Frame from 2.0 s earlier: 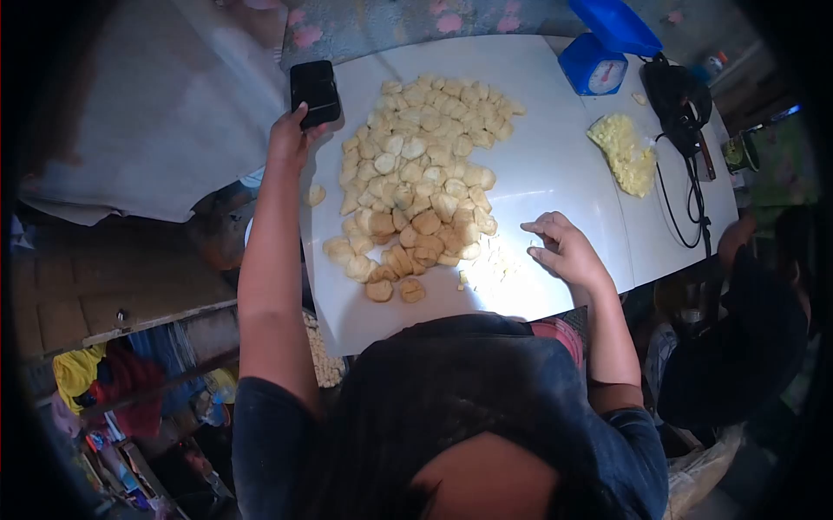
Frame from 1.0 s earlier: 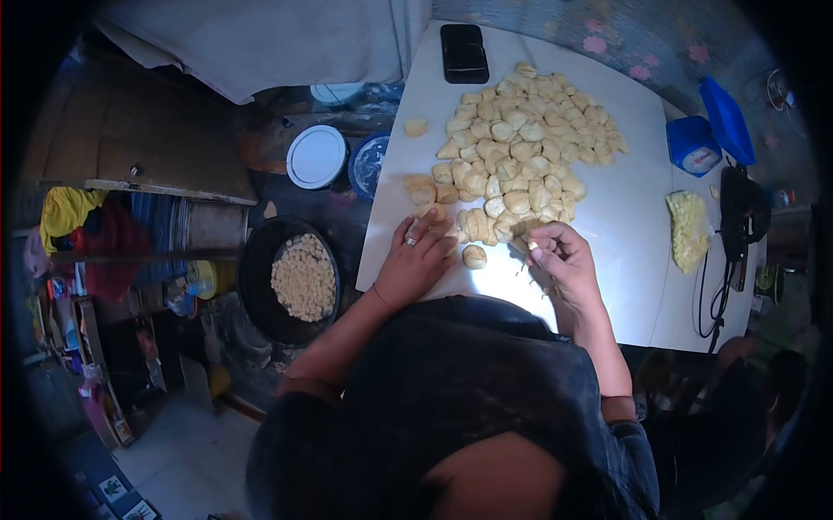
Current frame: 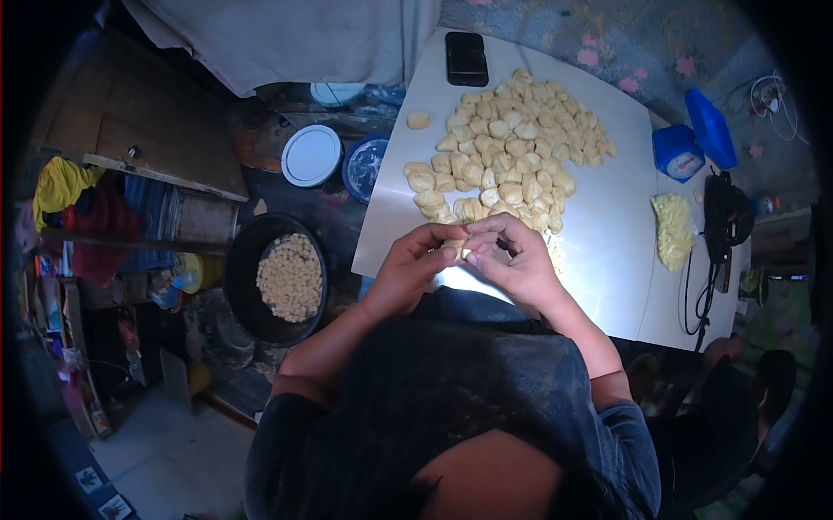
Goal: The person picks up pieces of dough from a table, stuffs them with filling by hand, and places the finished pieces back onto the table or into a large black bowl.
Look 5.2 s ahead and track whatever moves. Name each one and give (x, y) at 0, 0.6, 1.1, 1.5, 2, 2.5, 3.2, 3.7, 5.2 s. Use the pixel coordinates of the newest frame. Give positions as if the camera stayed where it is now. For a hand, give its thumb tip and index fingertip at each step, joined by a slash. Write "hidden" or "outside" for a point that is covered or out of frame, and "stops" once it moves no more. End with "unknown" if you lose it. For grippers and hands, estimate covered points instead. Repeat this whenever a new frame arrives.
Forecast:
pale dough piece: (453, 248) (409, 256) hidden hidden hidden (394, 231) hidden hidden hidden
pale dough piece: hidden (436, 230) (436, 230) (430, 226) (434, 212) (495, 212) (470, 269) stops
pale dough piece: hidden hidden hidden hidden hidden (442, 226) (442, 230) (415, 240) (428, 214)
left hand: (452, 248)/(462, 231) (412, 252)/(414, 236) (401, 251)/(407, 232) (400, 262)/(403, 239) (434, 219)/(429, 184) (391, 231)/(395, 222) (418, 232)/(432, 221) (418, 241)/(423, 235) (433, 225)/(438, 203)
right hand: (474, 255)/(475, 227) (466, 214)/(471, 189) (427, 191)/(433, 185) (437, 234)/(438, 218) (437, 238)/(423, 184) (501, 214)/(496, 199) (491, 251)/(485, 237) (425, 240)/(411, 214) (445, 208)/(440, 191)

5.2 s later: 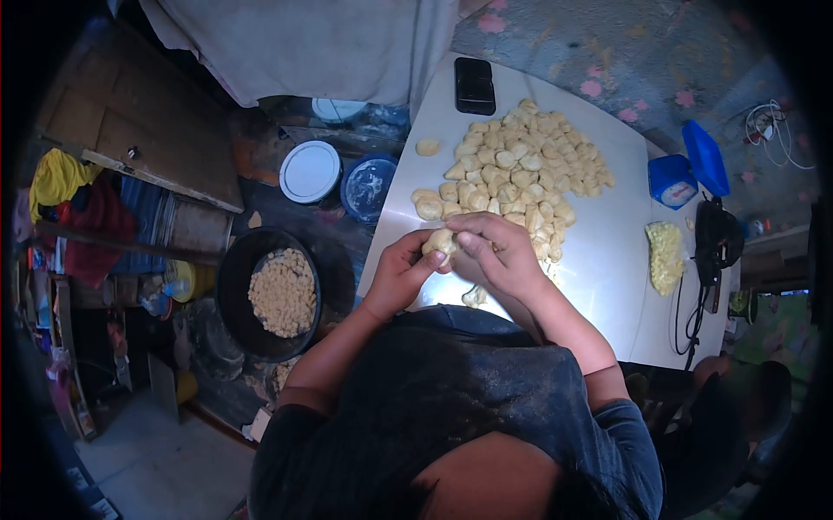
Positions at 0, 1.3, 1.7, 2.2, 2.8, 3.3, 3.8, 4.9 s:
pale dough piece: (440, 244) (465, 268) (560, 258) (492, 287) stops
pale dough piece: hidden hidden (399, 260) (422, 250) (447, 283) (428, 282) (408, 278) (443, 285)
pale dough piece: (428, 207) (428, 207) (428, 207) (428, 207) (428, 207) (428, 207) (426, 202) (442, 246)
left hand: (445, 256)/(449, 233) (423, 274)/(429, 269) (395, 260)/(403, 255) (392, 242)/(421, 241) (448, 285)/(458, 275) (428, 287)/(431, 275) (401, 286)/(412, 257) (440, 254)/(438, 219)
right hand: (460, 241)/(455, 224) (484, 267)/(474, 254) (585, 242)/(578, 231) (528, 303)/(528, 296) (461, 289)/(456, 270) (458, 224)/(457, 204) (434, 195)/(422, 187) (447, 264)/(440, 238)

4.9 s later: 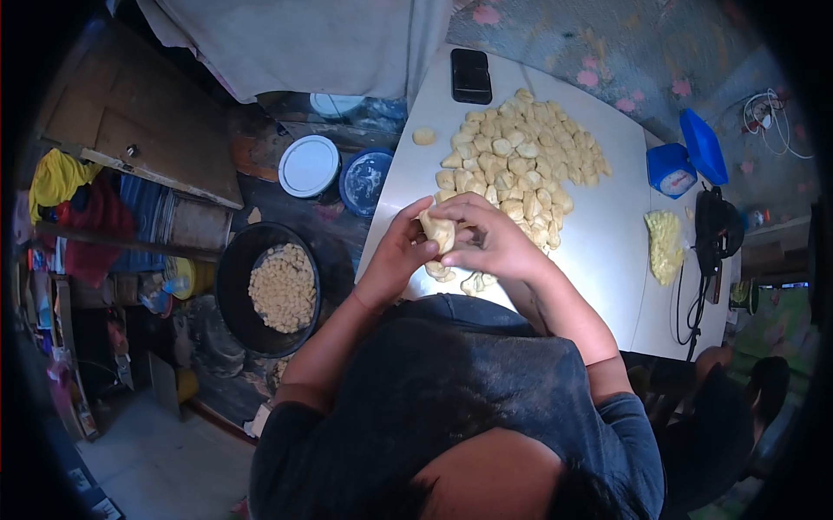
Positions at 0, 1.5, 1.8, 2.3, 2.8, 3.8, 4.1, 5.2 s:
pale dough piece: (440, 270) (452, 286) (452, 286) (452, 286) (452, 286) (452, 286) (452, 286) hidden
pale dough piece: (439, 230) (424, 250) (440, 249) (443, 262) (406, 229) (399, 257) (399, 256) hidden
pale dough piece: hidden (447, 198) (447, 198) (447, 198) (436, 192) (530, 243) (495, 271) hidden
left hand: (436, 237)/(434, 203) (414, 238)/(425, 229) (428, 242)/(441, 230) (442, 253)/(450, 241) (402, 236)/(409, 218) (390, 250)/(396, 245) (402, 260)/(396, 238) (360, 271)/(378, 250)
right hand: (444, 247)/(436, 221) (529, 270)/(521, 261) (521, 258)/(522, 237) (451, 248)/(450, 215) (450, 181)/(434, 165) (546, 224)/(521, 218) (495, 271)/(496, 250) (375, 324)/(356, 272)

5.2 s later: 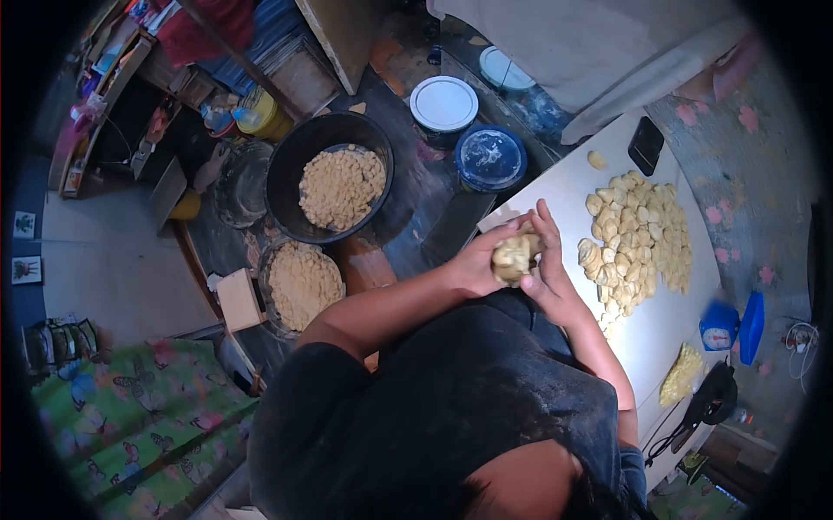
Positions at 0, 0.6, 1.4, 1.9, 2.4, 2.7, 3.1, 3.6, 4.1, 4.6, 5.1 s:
pale dough piece: hidden hidden (593, 250) (606, 249) (575, 271) (564, 293) (568, 289) (578, 274) (582, 272) (586, 260) (587, 277)
pale dough piece: hidden hidden hidden hidden hidden hidden hidden hidden hidden (554, 250) (574, 263)
left hand: (512, 220)/(537, 216) (283, 132)/(297, 129) (291, 105)/(289, 117) (573, 241)/(585, 217) (604, 253)/(610, 259) (600, 280)/(599, 289) (602, 277)/(606, 289) (609, 247)/(610, 261) (613, 229)/(613, 238) (591, 215)/(593, 236) (608, 214)/(613, 227)
right hand: (524, 273)/(528, 219) (601, 259)/(603, 244) (623, 262)/(625, 251) (603, 249)/(608, 240) (596, 344)/(606, 343) (608, 327)/(611, 318) (613, 291)/(628, 278) (613, 281)/(632, 262) (595, 277)/(609, 272) (608, 266)/(617, 256) (576, 271)/(589, 257)

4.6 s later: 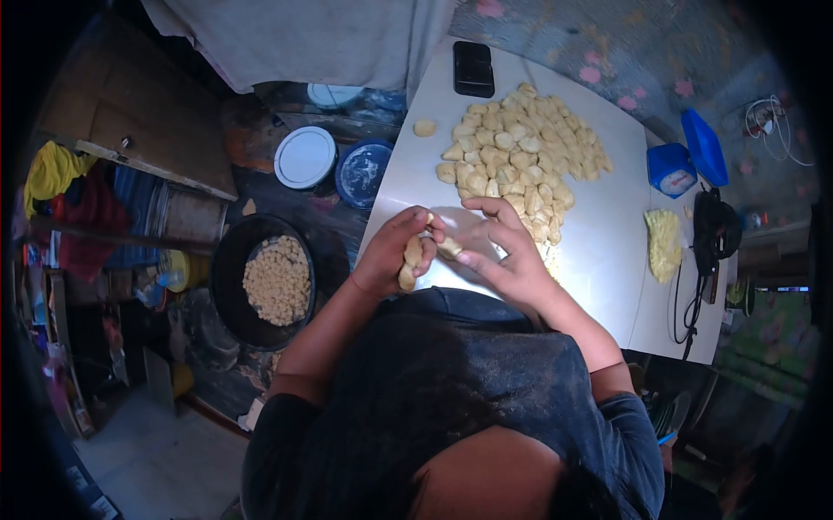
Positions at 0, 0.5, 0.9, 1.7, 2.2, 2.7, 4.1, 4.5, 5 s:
pale dough piece: (449, 247) (468, 257) (481, 263) (481, 263) (481, 263) (481, 263) (481, 263) hidden hidden
pale dough piece: (410, 264) (429, 266) (464, 232) (445, 243) (445, 243) (445, 243) (445, 243) hidden hidden
pale dough piece: hidden hidden hidden (422, 235) (452, 249) (416, 242) (415, 258) hidden hidden
pale dough piece: hidden hidden (448, 171) (448, 171) (448, 171) (445, 170) (492, 232) (480, 244) hidden
left hand: (419, 208)/(438, 223) (418, 206)/(451, 199) (461, 256)/(470, 223) (412, 232)/(427, 217) (443, 243)/(455, 228) (408, 232)/(416, 220) (424, 237)/(427, 208) (450, 261)/(445, 232) (403, 211)/(435, 203)
right hand: (458, 251)/(462, 233) (432, 276)/(435, 255) (462, 236)/(470, 208) (506, 251)/(504, 244) (470, 247)/(471, 233) (458, 180)/(460, 170) (485, 225)/(482, 208) (470, 246)/(469, 227) (424, 245)/(431, 226)

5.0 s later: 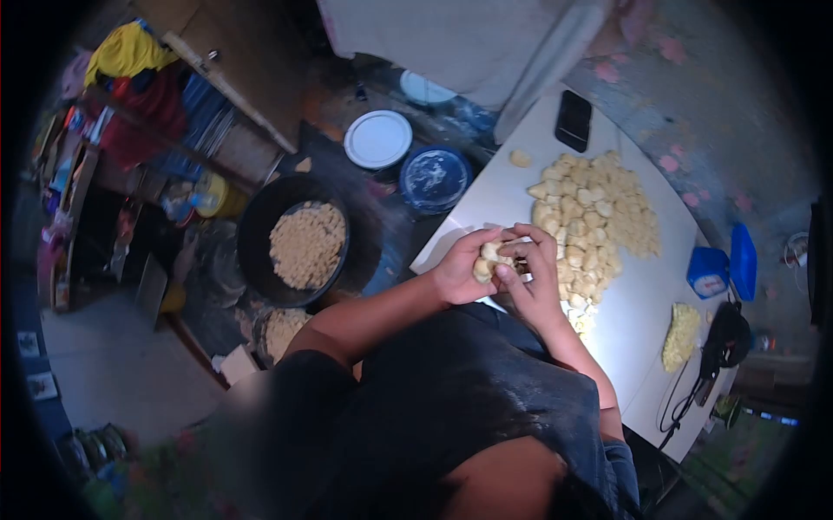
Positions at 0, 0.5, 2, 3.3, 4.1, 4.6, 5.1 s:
pale dough piece: hidden hidden (555, 222) (548, 243) (515, 242) hidden hidden
left hand: (492, 227)/(520, 231) (218, 206)/(237, 197) (525, 255)/(529, 258) (528, 224)/(533, 222) (511, 241)/(524, 212) (495, 283)/(525, 271) (528, 291)/(540, 283)
right hand: (503, 264)/(512, 250) (581, 257)/(584, 248) (553, 252)/(553, 250) (536, 258)/(542, 230) (512, 280)/(516, 245) (577, 306)/(584, 303) (578, 311)/(577, 303)

